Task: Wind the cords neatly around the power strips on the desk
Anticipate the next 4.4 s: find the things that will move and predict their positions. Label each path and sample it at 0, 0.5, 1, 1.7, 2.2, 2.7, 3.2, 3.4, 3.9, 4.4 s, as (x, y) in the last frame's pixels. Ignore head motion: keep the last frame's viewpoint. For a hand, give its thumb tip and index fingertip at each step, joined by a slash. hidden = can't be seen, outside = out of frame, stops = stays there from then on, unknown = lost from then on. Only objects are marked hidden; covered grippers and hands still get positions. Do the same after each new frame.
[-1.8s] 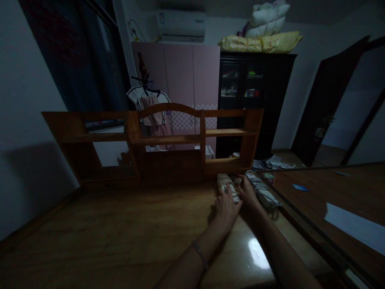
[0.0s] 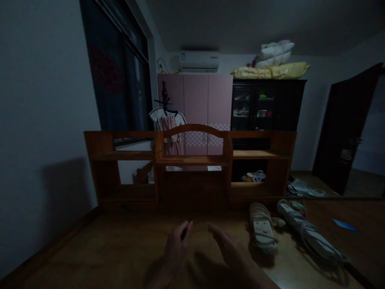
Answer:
left hand: (192, 223)/(194, 230) (206, 248)/(206, 251) (199, 251)/(200, 263) (197, 255)/(198, 266) (197, 254)/(199, 266) (190, 249)/(194, 258) (192, 255)/(197, 265) (191, 256)/(197, 264) (192, 257)/(197, 266) (198, 252)/(196, 260)
right hand: (220, 240)/(207, 226) (219, 240)/(223, 254) (214, 248)/(222, 264) (213, 253)/(221, 268) (214, 250)/(220, 263) (236, 242)/(225, 226) (260, 227)/(273, 217) (249, 225)/(265, 214) (255, 220)/(268, 215) unknown

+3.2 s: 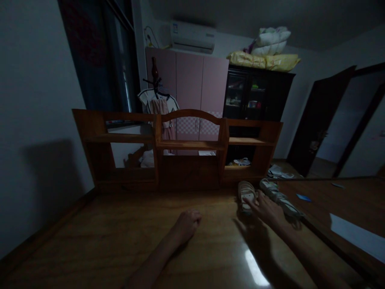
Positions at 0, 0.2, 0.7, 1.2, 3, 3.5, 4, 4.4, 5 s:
cream power strip with cord: (247, 196) (247, 196) (247, 197) hidden hidden (52, 244) stops
white power strip with blue sockets: (279, 198) (279, 198) (279, 198) (279, 198) (279, 198) (266, 200) (251, 202) (180, 203) (162, 157)
right hand: (248, 198)/(258, 191) (239, 198)/(252, 190) (244, 194)/(254, 191) unknown

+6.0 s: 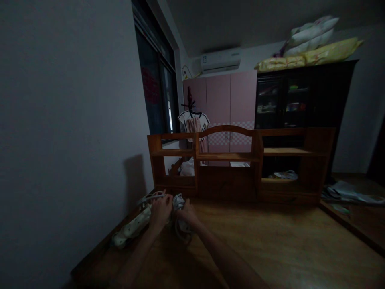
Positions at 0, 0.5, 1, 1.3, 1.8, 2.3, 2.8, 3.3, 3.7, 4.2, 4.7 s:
white power strip with blue sockets: (182, 206) (177, 215) stops
left hand: (171, 197)/(173, 198) (167, 201)/(163, 198) (179, 195)/(183, 191) (228, 210)/(228, 212) (227, 213)/(230, 218) (231, 216)/(234, 217) (229, 213)/(233, 214) (228, 213)/(232, 213) (229, 213)/(232, 213) stops

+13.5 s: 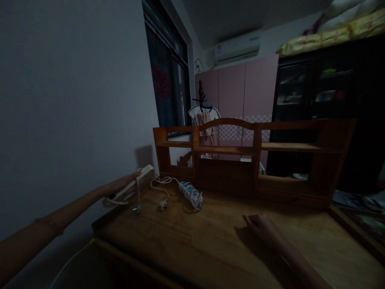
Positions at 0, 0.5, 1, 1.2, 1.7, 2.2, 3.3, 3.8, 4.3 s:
cream power strip with cord: (134, 185) (147, 161) (159, 133) (162, 124) (185, 91) (169, 30) (221, 197) (194, 191) (188, 192)
left hand: (142, 172)/(142, 187) (147, 144)/(163, 160) (161, 114)/(171, 132) (159, 108)/(172, 125) (176, 66)/(197, 103) outside/(198, 70) (235, 188)/(239, 190) (202, 182)/(205, 184) (191, 179)/(195, 191)
right hand: (244, 216)/(252, 232) (245, 216)/(251, 230) (245, 216)/(252, 231) (245, 217)/(252, 232) (196, 233)/(195, 227) (168, 218)/(168, 218) (286, 206)/(289, 213) (256, 204)/(259, 209) (258, 193)/(260, 197)

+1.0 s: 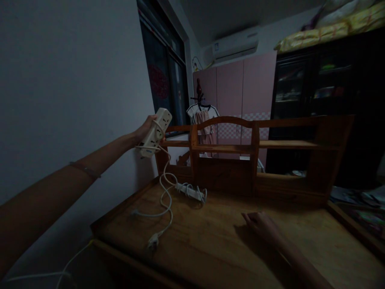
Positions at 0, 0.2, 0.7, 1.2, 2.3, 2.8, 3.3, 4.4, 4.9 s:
cream power strip with cord: (155, 133) (158, 124) (178, 90) (155, 25) (219, 196) (192, 190) (186, 191) (207, 210) (212, 221)
left hand: (157, 114)/(168, 131) (154, 108)/(169, 124) (167, 63)/(191, 102) outside/(189, 67) (233, 186)/(237, 189) (200, 181)/(203, 183) (190, 178)/(193, 191) (208, 192)/(217, 205) (218, 204)/(226, 217)
right hand: (244, 215)/(250, 229) (244, 215)/(251, 230) (194, 232)/(193, 226) (166, 218)/(167, 218) (283, 204)/(287, 211) (253, 202)/(257, 207) (256, 191)/(258, 195) (243, 209)/(241, 205) (231, 220)/(226, 209)

